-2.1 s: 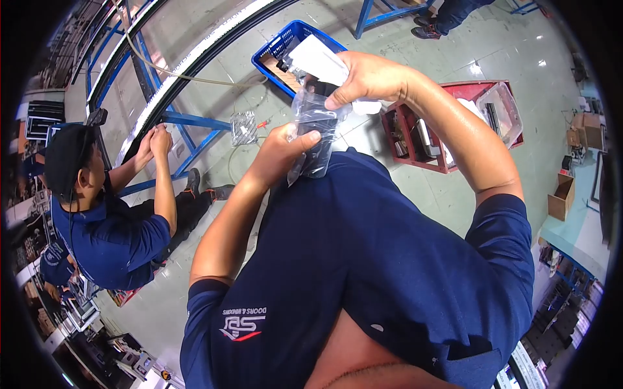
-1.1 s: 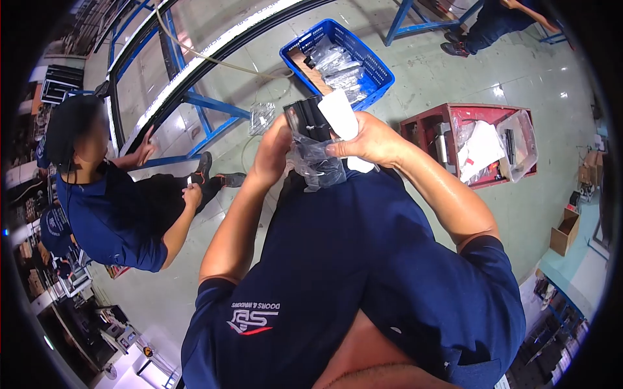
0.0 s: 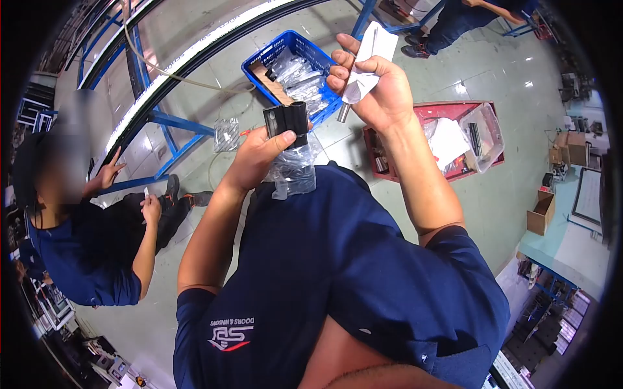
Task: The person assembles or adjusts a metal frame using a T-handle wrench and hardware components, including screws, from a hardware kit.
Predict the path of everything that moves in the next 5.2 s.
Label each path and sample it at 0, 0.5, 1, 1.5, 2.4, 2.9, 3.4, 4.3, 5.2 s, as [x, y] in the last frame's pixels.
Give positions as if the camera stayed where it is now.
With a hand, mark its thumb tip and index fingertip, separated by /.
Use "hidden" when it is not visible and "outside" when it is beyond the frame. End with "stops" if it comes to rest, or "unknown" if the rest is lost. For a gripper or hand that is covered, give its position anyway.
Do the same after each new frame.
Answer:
black metal hinge: [288, 128] [300, 130] [297, 129] [297, 129] [298, 140] [300, 140] [302, 139] [288, 130] [249, 119]
clear plastic bag: [293, 169] [300, 171] [298, 169] [295, 169] [297, 174] [297, 172] [299, 170] [292, 165] [267, 131]
folded white paper: [370, 60] [354, 35] [311, 47] [320, 47] [319, 10] outside outside [382, 20] [315, 105]
steel hinge pin: [349, 100] [320, 82] [304, 90] [310, 87] [320, 82] [322, 69] [325, 66] [365, 49] [310, 111]
left hand: [292, 131]/[306, 122] [306, 137]/[317, 128] [303, 131]/[316, 125] [300, 130]/[312, 126] [305, 139]/[316, 133] [306, 141]/[318, 135] [308, 143]/[321, 135] [290, 127]/[305, 119] [241, 115]/[248, 114]
right hand: [362, 63]/[339, 40] [338, 29]/[327, 15] [294, 55]/[284, 47] [312, 67]/[283, 48] outside outside outside [359, 8]/[346, 17] [296, 129]/[297, 124]

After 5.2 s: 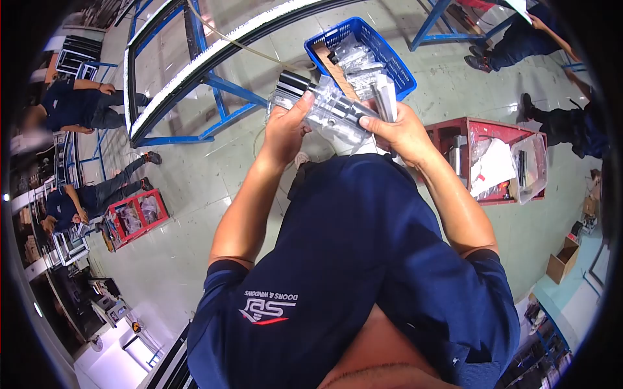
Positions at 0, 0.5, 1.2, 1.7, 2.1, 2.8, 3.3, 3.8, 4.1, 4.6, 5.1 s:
black metal hinge: [316, 99] [307, 52] [264, 28] [235, 27] [215, 79] [291, 111] [350, 100] [379, 123] [387, 129] [388, 133] [392, 136]
clear plastic bag: [331, 115] [338, 58] [341, 38] [386, 45] [418, 61] [485, 129] [468, 156] [474, 141] stops
folded white paper: [386, 100] [424, 51] [475, 56] [482, 70] [471, 107] [496, 177] [484, 203] [515, 182] [517, 168] [507, 165] [502, 167]
steel hinge pin: [380, 105] [408, 86] [455, 74] [469, 86] [456, 115] hidden hidden [507, 176] [506, 161] [494, 158] [490, 161]
left hand: [308, 94]/[315, 94] [280, 46]/[298, 33] [220, 31]/[250, 12] [190, 33]/[209, 9] [171, 92]/[189, 66] [238, 104]/[282, 76] [318, 75]/[344, 66] [363, 99]/[376, 87] [375, 108]/[379, 92] [375, 112]/[380, 104] [378, 110]/[385, 105]
right hand: [363, 119]/[363, 114] [383, 63]/[387, 71] [432, 54]/[439, 55] [452, 66]/[456, 67] [449, 97]/[450, 103] [487, 161]/[485, 164] [477, 191]/[475, 194] [511, 179]/[511, 166] [512, 165]/[510, 149] [502, 159]/[500, 146] [497, 159]/[494, 152]

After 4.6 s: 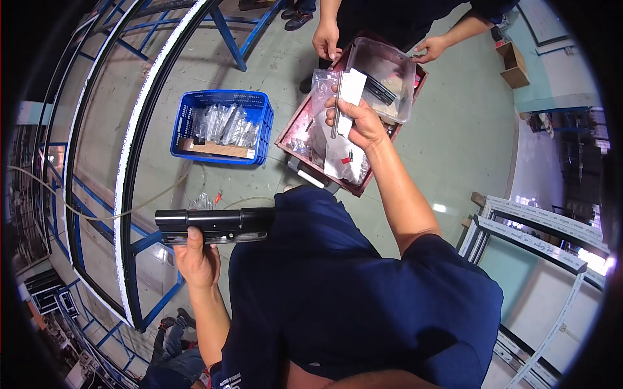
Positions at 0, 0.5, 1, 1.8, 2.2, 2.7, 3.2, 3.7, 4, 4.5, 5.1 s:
black metal hinge: [214, 225] [219, 223] [224, 202] [229, 200] [231, 203] [232, 204] [244, 187] [282, 156] [273, 156] [270, 158] [334, 95]
folded white paper: [349, 98] [352, 101] [369, 88] hidden hidden hidden hidden [380, 71] stops
left hand: [188, 229]/[191, 214] [190, 224]/[195, 210] [199, 202]/[209, 196] [193, 186]/[220, 196] [194, 188]/[219, 195] [195, 186]/[220, 194] [213, 160]/[236, 170] [277, 142]/[282, 137] [271, 146]/[276, 140] [268, 143]/[273, 134] [260, 127]/[269, 134]
right hand: [341, 98]/[333, 88] [341, 101]/[335, 96] [353, 98]/[340, 104] [237, 206]/[236, 201] [240, 206]/[235, 202] [243, 209]/[233, 202] [247, 187]/[240, 183] [280, 160]/[277, 152] [273, 166]/[271, 156] [268, 175]/[264, 162] [329, 105]/[326, 91]

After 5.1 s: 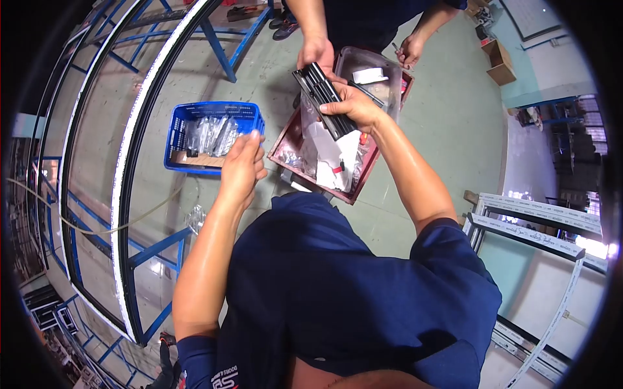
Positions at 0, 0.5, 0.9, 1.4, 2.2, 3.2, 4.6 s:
black metal hinge: [325, 100] [350, 74] [363, 70] [355, 67] [330, 73] [223, 192] [139, 323]
left hand: [255, 133]/[264, 140] [221, 176]/[231, 180] [224, 177]/[234, 182] unknown
right hand: [321, 109]/[317, 97] [349, 69]/[342, 71] [364, 65]/[355, 69] [369, 68]/[365, 69] [355, 69]/[348, 78] [230, 191]/[232, 176] [141, 328]/[139, 322]

